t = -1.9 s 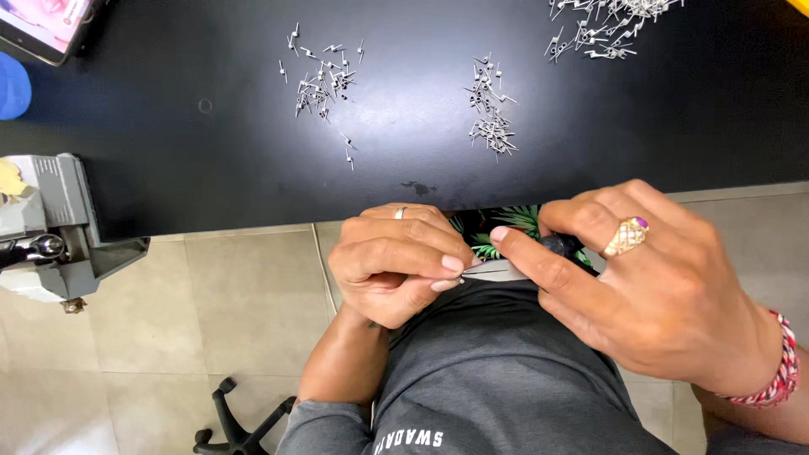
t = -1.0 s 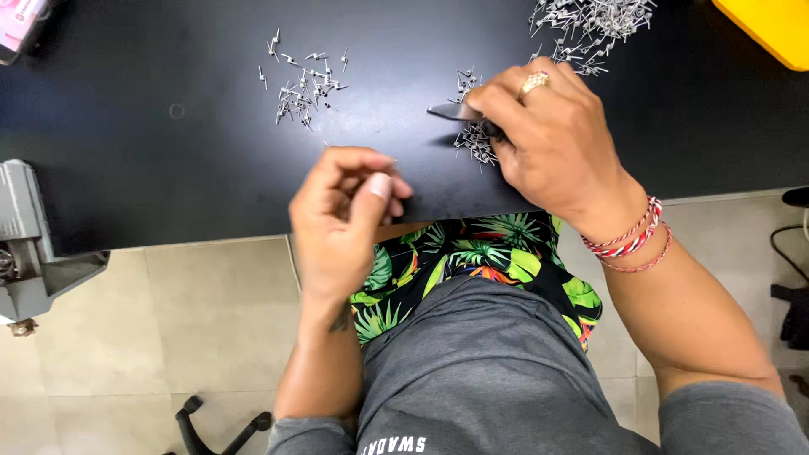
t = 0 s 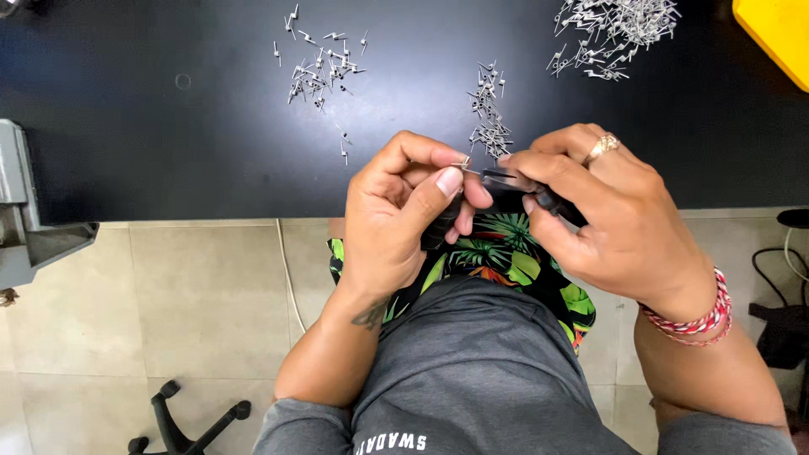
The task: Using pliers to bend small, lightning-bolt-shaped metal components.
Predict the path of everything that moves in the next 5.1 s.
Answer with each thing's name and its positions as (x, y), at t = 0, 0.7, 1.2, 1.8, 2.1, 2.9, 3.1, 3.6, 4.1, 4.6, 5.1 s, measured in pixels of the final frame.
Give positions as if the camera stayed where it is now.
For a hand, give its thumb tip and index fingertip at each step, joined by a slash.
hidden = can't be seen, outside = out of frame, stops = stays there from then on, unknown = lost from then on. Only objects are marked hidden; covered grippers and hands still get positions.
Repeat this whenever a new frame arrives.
black-handled pliers: (526, 187) (520, 199) (522, 210) (552, 168) (524, 143) (568, 130) (572, 154) (568, 172) (523, 198) (528, 192) (527, 199)
small black-handled pin tool: (441, 224) (425, 203) (426, 223) (390, 212) (402, 210) (434, 206) (452, 211) (453, 224) (444, 227) (445, 227) (437, 218)
small zigzag metal spring: (465, 166) (458, 177) (467, 187) hidden hidden hidden hidden hidden hidden hidden hidden
small zigzag metal spring: hidden hidden hidden hidden hidden hidden (509, 188) (478, 175) (465, 173) stops
left hand: (456, 175)/(456, 170) (466, 187)/(452, 169) (463, 200)/(457, 195) (395, 171)/(398, 164) (321, 148)/(295, 88) (469, 188)/(487, 162) (496, 197)/(498, 178) (467, 182)/(469, 178) (459, 182)/(455, 177) (455, 183)/(455, 177) (473, 197)/(478, 172)
right hand: (539, 192)/(509, 164) (536, 208)/(507, 177) (540, 213)/(509, 190) (551, 189)/(541, 171) (543, 149)/(520, 138) (538, 140)/(547, 126) (516, 183)/(543, 164) (534, 192)/(534, 165) (522, 204)/(497, 177) (536, 185)/(513, 168) (548, 208)/(517, 184)

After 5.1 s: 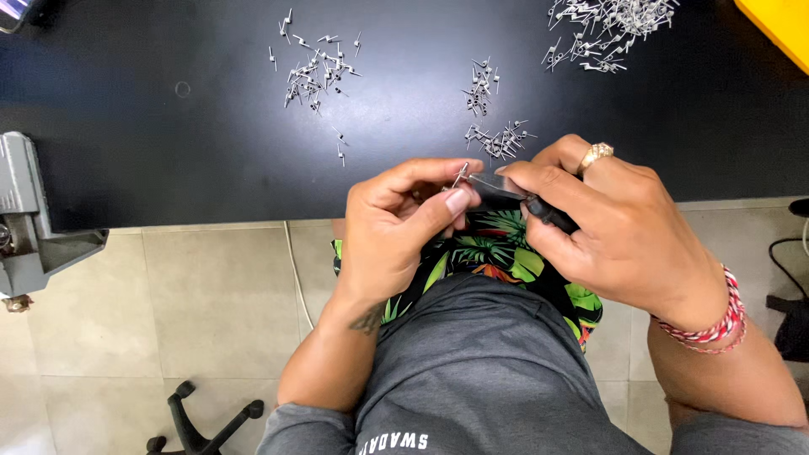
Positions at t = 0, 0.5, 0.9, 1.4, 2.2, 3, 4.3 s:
black-handled pliers: (521, 196) (520, 198) (514, 204) (510, 221) (526, 214) (517, 245) (551, 148)
small black-handled pin tool: (429, 217) (421, 209) (416, 219) (427, 242) (447, 240) hidden hidden
small zigzag metal spring: (463, 173) (457, 176) (457, 184) (457, 203) (468, 198) (466, 244) hidden
left hand: (465, 195)/(470, 170) (459, 188)/(453, 164) (453, 200)/(448, 190) (446, 198)/(448, 208) (455, 205)/(459, 202) (454, 245)/(453, 241) (306, 136)/(303, 133)
right hand: (542, 204)/(510, 181) (540, 213)/(509, 179) (534, 214)/(504, 184) (529, 224)/(497, 211) (544, 216)/(507, 194) (527, 238)/(496, 221) (561, 147)/(540, 141)

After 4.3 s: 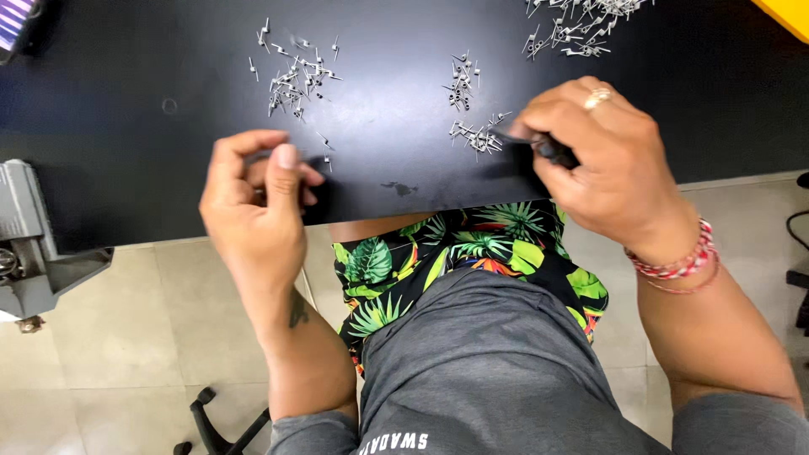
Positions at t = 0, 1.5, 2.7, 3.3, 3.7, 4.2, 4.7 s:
black-handled pliers: (533, 140) (540, 196) (509, 187) (508, 193) (501, 214) (510, 218) (518, 209)
small black-handled pin tool: hidden (443, 221) (425, 231) (412, 208) (417, 239) (426, 260) hidden
small zigzag metal spring: hidden (497, 192) (449, 174) (439, 177) (441, 200) (451, 204) (440, 196)
left hand: (283, 147)/(282, 144) (488, 205)/(484, 190) (437, 184)/(440, 180) (452, 191)/(433, 165) (429, 191)/(435, 202) (445, 224)/(428, 222) (440, 205)/(432, 178)
right hand: (545, 139)/(521, 135) (519, 186)/(508, 184) (514, 190)/(483, 169) (525, 202)/(497, 174) (512, 220)/(486, 199) (524, 216)/(494, 206) (526, 205)/(498, 181)

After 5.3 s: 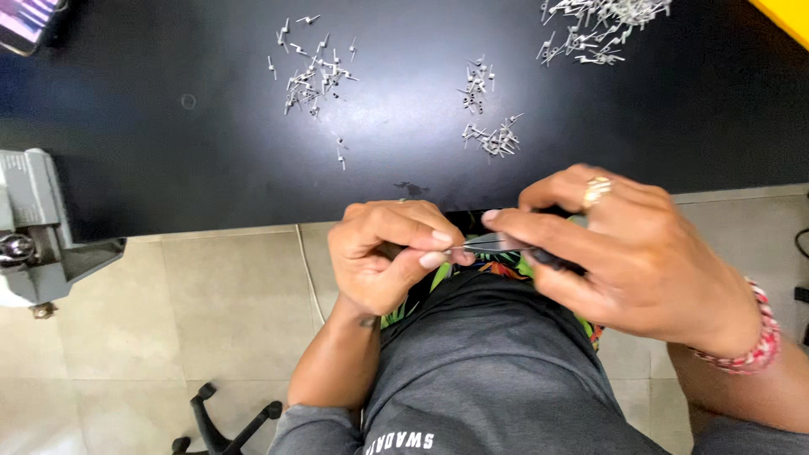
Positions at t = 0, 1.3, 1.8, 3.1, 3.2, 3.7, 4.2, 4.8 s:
black-handled pliers: (516, 245) (574, 172) (555, 175) (547, 156) (541, 160) (537, 181) (508, 194) (505, 213)
small black-handled pin tool: hidden (440, 224) hidden (435, 225) (435, 226) (433, 230) (431, 234) (431, 247)
small zigzag metal spring: hidden (498, 193) (472, 184) (491, 194) (488, 201) (460, 188) (450, 179) (450, 192)
left hand: (446, 246)/(446, 242) (487, 204)/(489, 192) (462, 190)/(468, 181) (476, 210)/(463, 177) (477, 212)/(464, 180) (450, 194)/(453, 190) (442, 190)/(439, 185) (439, 193)/(438, 190)
right hand: (525, 242)/(497, 219) (518, 191)/(540, 171) (517, 187)/(524, 168) (494, 193)/(517, 164) (488, 199)/(512, 169) (508, 201)/(507, 172) (529, 195)/(492, 175) (520, 217)/(487, 193)

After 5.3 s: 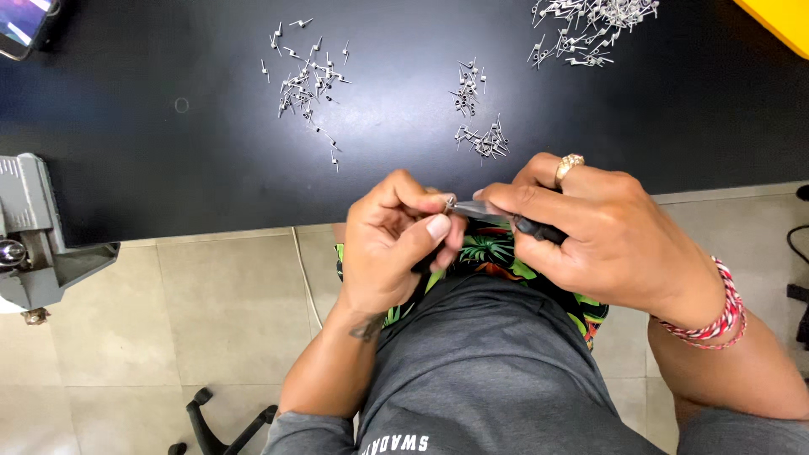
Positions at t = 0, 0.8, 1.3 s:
black-handled pliers: (506, 217) (498, 221) (551, 189)
small zigzag metal spring: (450, 202) (445, 217) (382, 221)
left hand: (445, 219)/(431, 220) (438, 219)/(437, 216) (379, 224)/(369, 212)
right hand: (523, 217)/(488, 205) (522, 216)/(481, 197) (547, 190)/(540, 182)

